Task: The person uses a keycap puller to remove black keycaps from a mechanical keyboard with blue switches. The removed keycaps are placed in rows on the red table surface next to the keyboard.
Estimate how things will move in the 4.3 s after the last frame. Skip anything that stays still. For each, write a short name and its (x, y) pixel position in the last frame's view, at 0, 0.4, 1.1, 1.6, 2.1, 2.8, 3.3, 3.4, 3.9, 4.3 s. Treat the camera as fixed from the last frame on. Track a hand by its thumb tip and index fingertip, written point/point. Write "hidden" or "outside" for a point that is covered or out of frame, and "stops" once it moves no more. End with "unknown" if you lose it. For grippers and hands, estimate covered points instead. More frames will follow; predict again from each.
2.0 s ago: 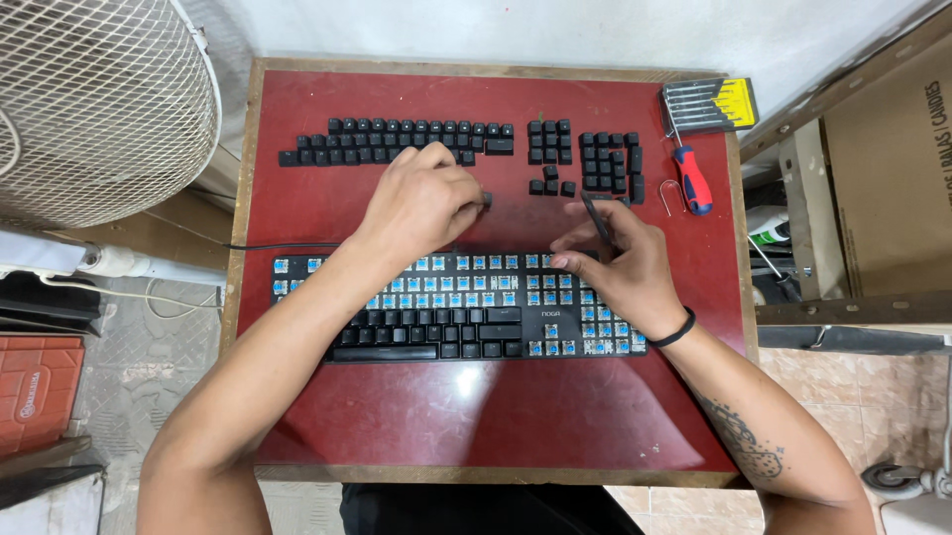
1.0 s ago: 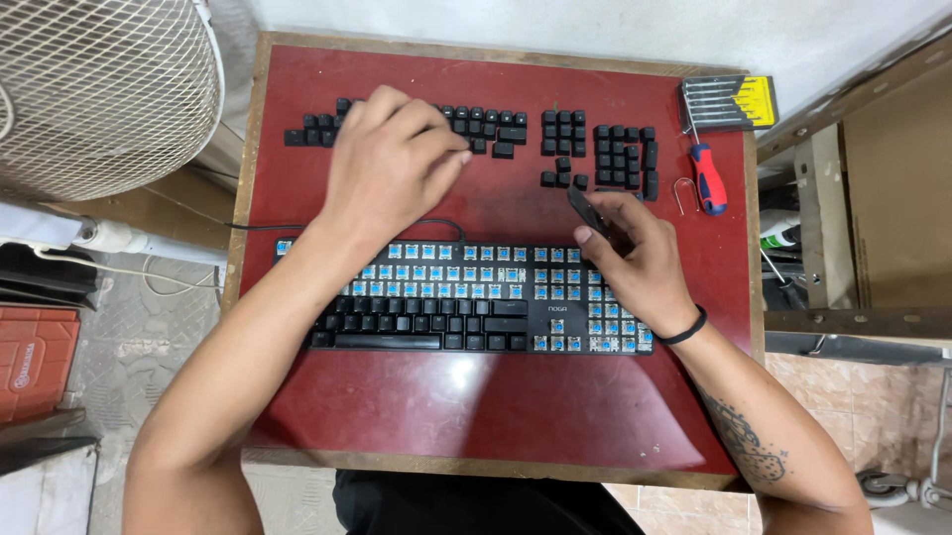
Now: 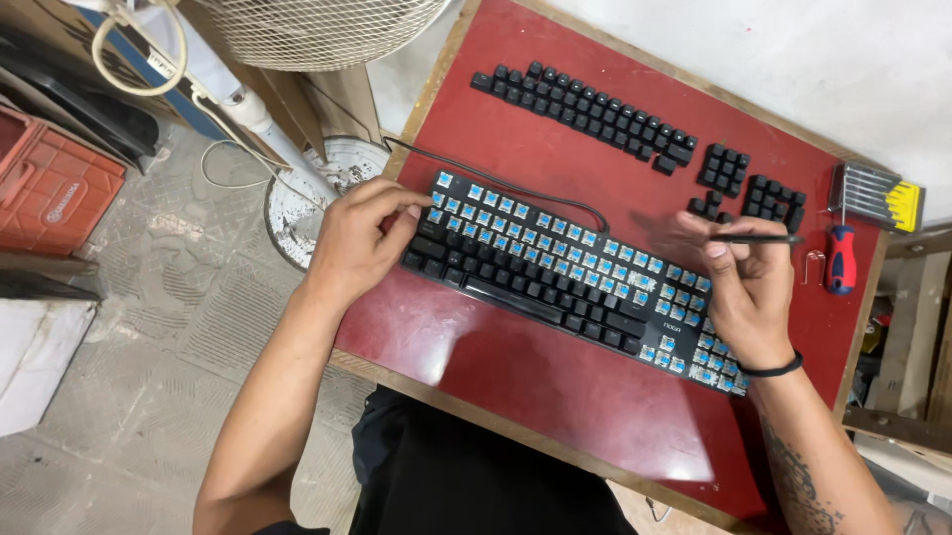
black wire keycap puller: (732, 238) (572, 200) (443, 233) (444, 232) (444, 225) (594, 213) (615, 225) (617, 224) (620, 219) (601, 211)
black Caps Lock keycap: (431, 232) (431, 232) hidden hidden hidden (461, 120) (476, 103) stops
left hand: (413, 207)/(426, 202) (417, 239)/(422, 217) (420, 245)/(410, 232) (415, 243)/(420, 219) (416, 235)/(422, 215) (451, 126)/(454, 110) (465, 104)/(460, 95) (464, 105)/(459, 96) (460, 102)/(455, 92) (445, 167)/(453, 138)
right hand: (703, 239)/(709, 225) (552, 222)/(551, 199) (444, 248)/(456, 223) (440, 245)/(460, 232) (439, 248)/(451, 219) (576, 225)/(581, 201) (589, 234)/(598, 221) (590, 234)/(601, 220) (594, 233)/(608, 216) (615, 227)/(600, 215)

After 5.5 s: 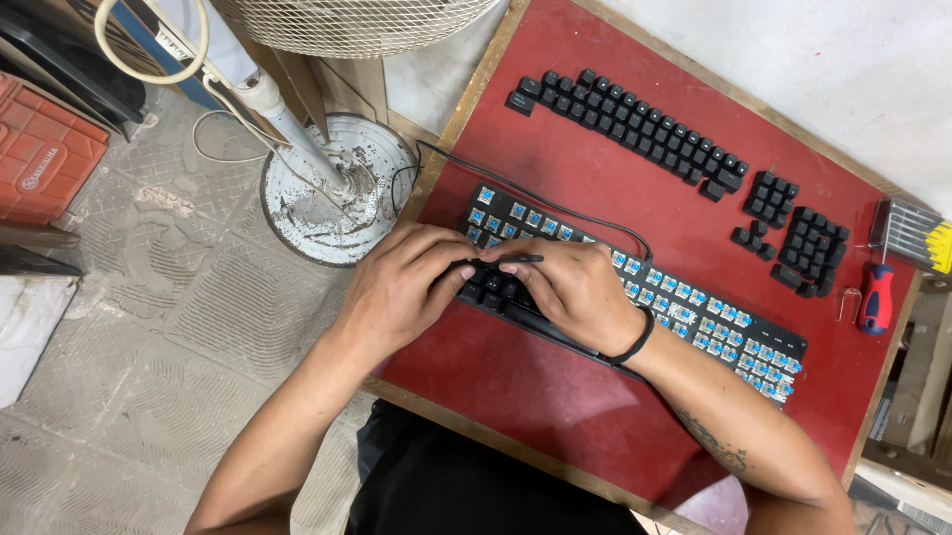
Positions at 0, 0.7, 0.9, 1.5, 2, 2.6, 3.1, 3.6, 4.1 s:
black wire keycap puller: (509, 260) (593, 207) (603, 209) (651, 205) (620, 227) (623, 224) (622, 223) (624, 223) (628, 214)
small black keycap: hidden (519, 258) (524, 250) (565, 237) (555, 249) stops
left hand: (473, 265)/(479, 255) (528, 274)/(509, 248) (536, 258)/(516, 249) (480, 257)/(488, 247) (488, 260)/(485, 262) (487, 255)/(479, 255) (489, 247)/(481, 258) (486, 240)/(482, 245) (537, 262)/(540, 233)
right hand: (503, 256)/(488, 251) (572, 224)/(563, 211) (583, 220)/(576, 208) (625, 215)/(621, 202) (596, 236)/(588, 227) (599, 234)/(590, 225) (600, 232)/(591, 223) (603, 232)/(595, 221) (608, 228)/(595, 217)

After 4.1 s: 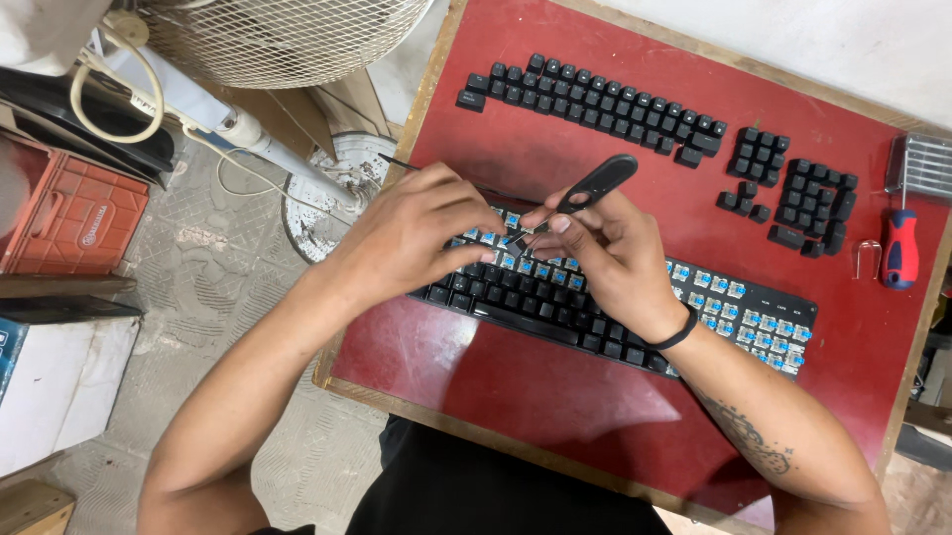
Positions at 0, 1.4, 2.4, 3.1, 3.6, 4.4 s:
black wire keycap puller: (576, 201) (647, 162) (649, 164) (541, 231) (495, 246) (516, 243)
small black keycap: (516, 244) (494, 128) (494, 103) stops
left hand: (493, 260)/(492, 231) (479, 152)/(486, 124) (485, 116)/(481, 110) (464, 235)/(463, 230) stops
right hand: (556, 218)/(545, 208) (622, 176)/(615, 164) (621, 180)/(614, 167) (524, 248)/(514, 226) (481, 259)/(471, 242) (495, 246)/(487, 242)

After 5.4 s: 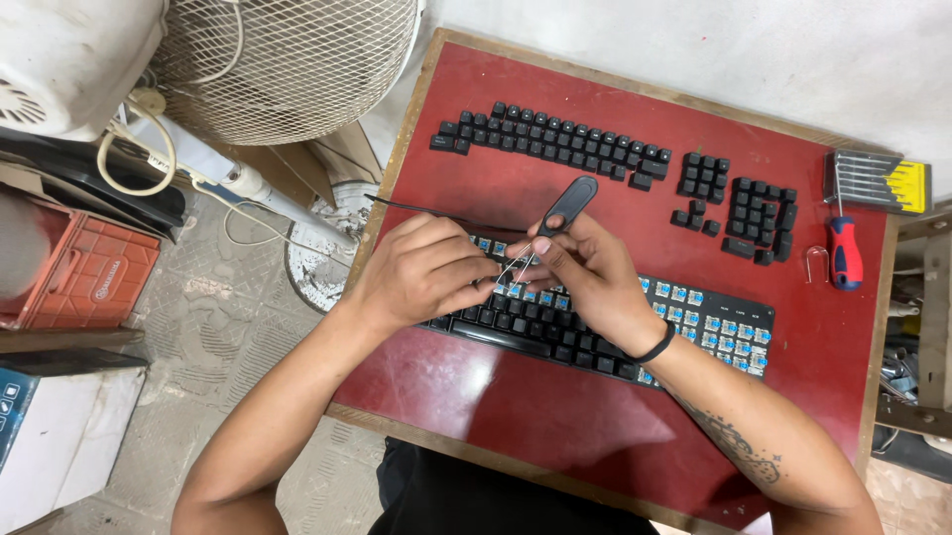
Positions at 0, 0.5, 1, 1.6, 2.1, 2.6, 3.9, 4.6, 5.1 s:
black wire keycap puller: (553, 223) (604, 195) (606, 196) (607, 197) (587, 204) (507, 259) (500, 277) (553, 221) (569, 214)
small black keycap: (492, 279) (468, 180) (473, 171) (476, 152) stops
small black keycap: (468, 294) (468, 294) (468, 294) (468, 294) (468, 294) hidden (475, 296) (502, 275) (496, 267)
left hand: (498, 278)/(491, 271) (460, 187)/(458, 178) (465, 175)/(462, 173) (472, 156)/(462, 157) (478, 223)/(482, 219) (471, 250)/(470, 245) (469, 253)/(470, 244) (496, 272)/(499, 262) (498, 264)/(493, 257)
right hand: (537, 239)/(531, 236) (584, 212)/(574, 206) (585, 212)/(574, 205) (583, 215)/(574, 207) (570, 223)/(560, 214) (492, 275)/(486, 258) (481, 282)/(474, 275) (537, 237)/(529, 233) (546, 234)/(536, 230)

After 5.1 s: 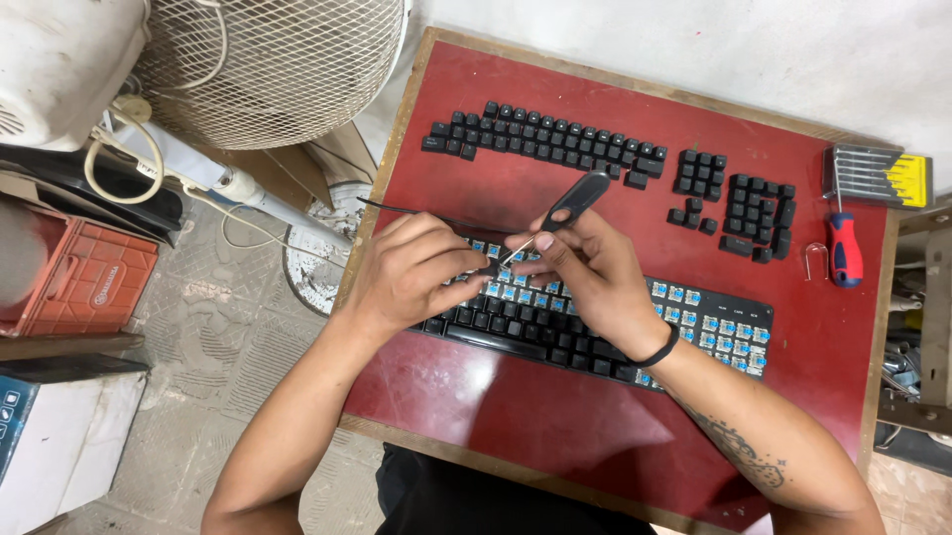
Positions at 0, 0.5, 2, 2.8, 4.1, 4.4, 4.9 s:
black wire keycap puller: (561, 215) (617, 183) (622, 179) (546, 233) (490, 304) (491, 307) (568, 224)
small black keycap: (488, 270) (478, 183) (485, 149) stops
small black keycap: (478, 301) (478, 301) (478, 301) (478, 301) hidden hidden (505, 270)
left hand: (489, 268)/(484, 260) (468, 187)/(469, 177) (479, 156)/(474, 150) (488, 243)/(487, 234) (491, 246)/(489, 234) (490, 244)/(490, 234) (497, 258)/(503, 245)
right hand: (538, 237)/(528, 232) (592, 201)/(580, 191) (594, 194)/(583, 185) (533, 251)/(524, 238) (479, 301)/(469, 297) (480, 303)/(471, 300) (550, 241)/(541, 240)

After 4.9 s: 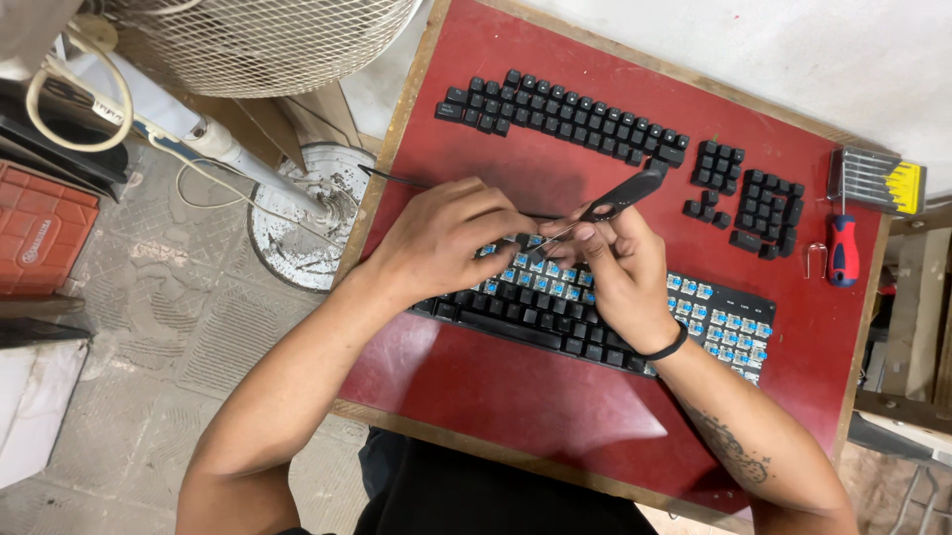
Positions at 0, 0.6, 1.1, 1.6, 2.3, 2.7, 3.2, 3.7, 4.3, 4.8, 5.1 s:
black wire keycap puller: (601, 210) (601, 209) (641, 192) (683, 184) (686, 182) (683, 182) (561, 257) (539, 280) (553, 291) (622, 209) (617, 207)
small black keycap: (525, 253) (540, 264) (527, 236) (506, 155) (513, 130) stops
small black keycap: (510, 289) (510, 289) (510, 289) (510, 289) (510, 289) (510, 289) hidden hidden (521, 295) (551, 257) (554, 266)
left hand: (520, 240)/(529, 227) (548, 264)/(543, 259) (537, 229)/(521, 225) (496, 165)/(498, 149) (505, 136)/(501, 127) (511, 142)/(506, 134) (523, 232)/(520, 222) (525, 238)/(522, 225) (525, 240)/(523, 227) (550, 256)/(557, 240) (558, 261)/(548, 260)
right hand: (581, 226)/(569, 224) (587, 221)/(574, 222) (620, 210)/(604, 206) (661, 201)/(645, 193) (663, 203)/(647, 194) (662, 203)/(645, 190) (547, 267)/(543, 251) (519, 286)/(511, 273) (535, 285)/(525, 281) (603, 225)/(590, 221) (600, 222)/(589, 219)

